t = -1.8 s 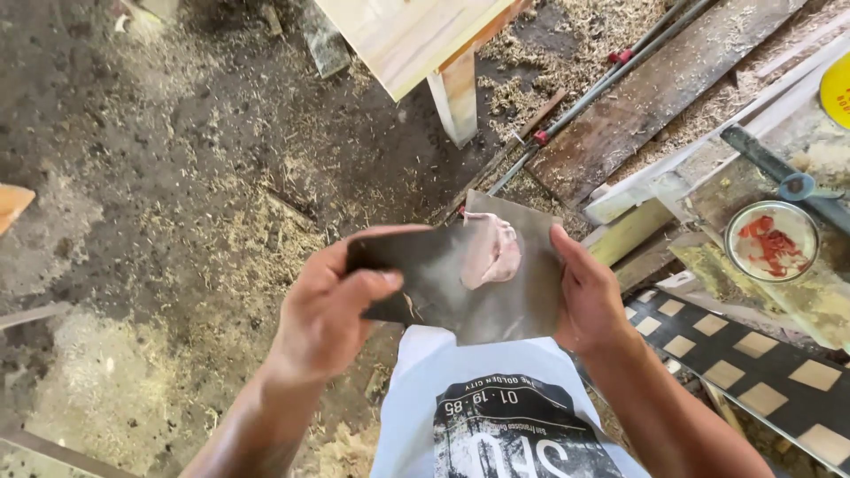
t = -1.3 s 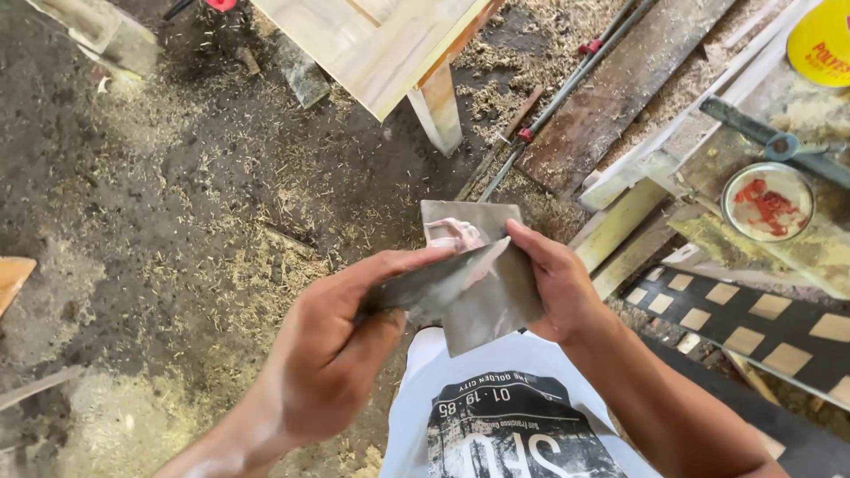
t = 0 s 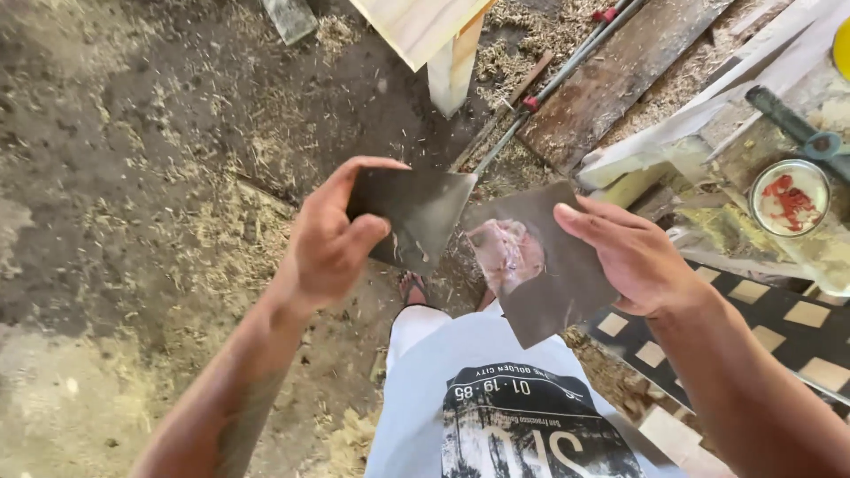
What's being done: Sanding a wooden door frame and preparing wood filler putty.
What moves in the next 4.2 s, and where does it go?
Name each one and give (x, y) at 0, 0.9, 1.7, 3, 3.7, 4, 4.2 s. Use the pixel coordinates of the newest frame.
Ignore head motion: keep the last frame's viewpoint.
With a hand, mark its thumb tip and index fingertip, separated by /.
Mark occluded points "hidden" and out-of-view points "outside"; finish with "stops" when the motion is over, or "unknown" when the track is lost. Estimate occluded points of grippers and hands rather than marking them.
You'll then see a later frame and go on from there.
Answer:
dark metal scraper blade: (414, 216) (434, 265) (476, 250) (380, 228) (445, 263) (424, 241) (420, 246)
silver metal scraper blade: (542, 263) (461, 204) (466, 177) (521, 223) (512, 220) (549, 216) (537, 222)
left hand: (375, 222)/(397, 173) (405, 262)/(428, 224) (459, 302)/(484, 287) (348, 236)/(355, 199) (427, 245)/(450, 225) (384, 229)/(407, 223) (379, 233)/(405, 219)
right hand: (576, 209)/(567, 205) (486, 182)/(475, 200) (522, 182)/(476, 193) (573, 197)/(533, 187) (565, 202)/(540, 186) (605, 197)/(580, 188) (590, 203)/(566, 190)

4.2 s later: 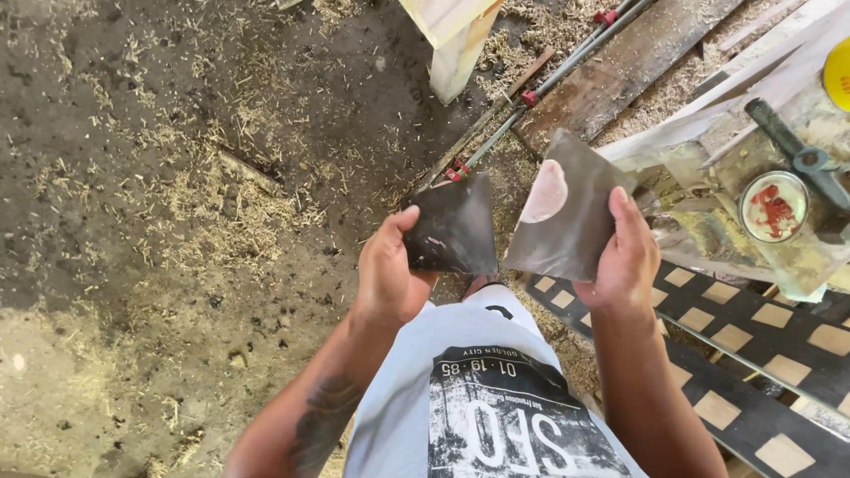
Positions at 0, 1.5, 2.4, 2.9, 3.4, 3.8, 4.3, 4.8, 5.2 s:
dark metal scraper blade: (452, 227) (498, 246) (518, 230) (443, 200) (522, 227) (551, 234) (566, 241) (593, 237) (605, 211)
silver metal scraper blade: (568, 210) (530, 190) (555, 228) (606, 223) (641, 231) (666, 236) (682, 267) (651, 274) (672, 250)
left hand: (410, 211)/(437, 198) (478, 224)/(496, 216) (510, 280)/(538, 263) (405, 203)/(419, 179) (519, 254)/(499, 178) (540, 239)/(532, 195) (518, 210)/(550, 207) (552, 202)/(577, 202) (528, 152)/(508, 140)
right hand: (627, 194)/(600, 180) (566, 175)/(560, 179) (592, 188)/(542, 190) (658, 197)/(621, 187) (695, 206)/(653, 194) (718, 213)/(673, 199) (728, 222)/(657, 210) (687, 227)/(637, 227) (711, 213)/(668, 209)

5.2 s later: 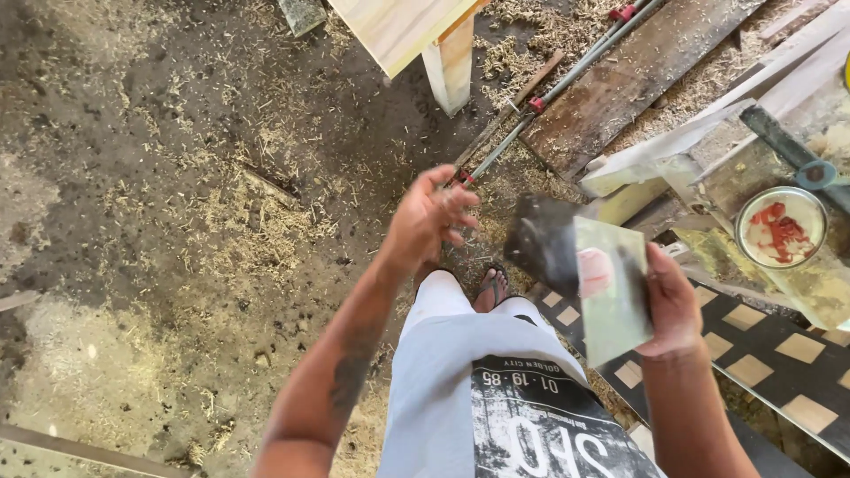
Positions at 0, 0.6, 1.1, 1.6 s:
dark metal scraper blade: (545, 244) (628, 174) (618, 174) (581, 164)
silver metal scraper blade: (612, 288) (668, 230) (658, 230) (631, 217)
left hand: (453, 188)/(450, 172) (403, 80)/(338, 48) (340, 53)/(282, 28) (358, 60)/(290, 6)
right hand: (654, 249)/(609, 244) (739, 203)/(668, 188) (723, 202)/(661, 185) (688, 186)/(647, 175)

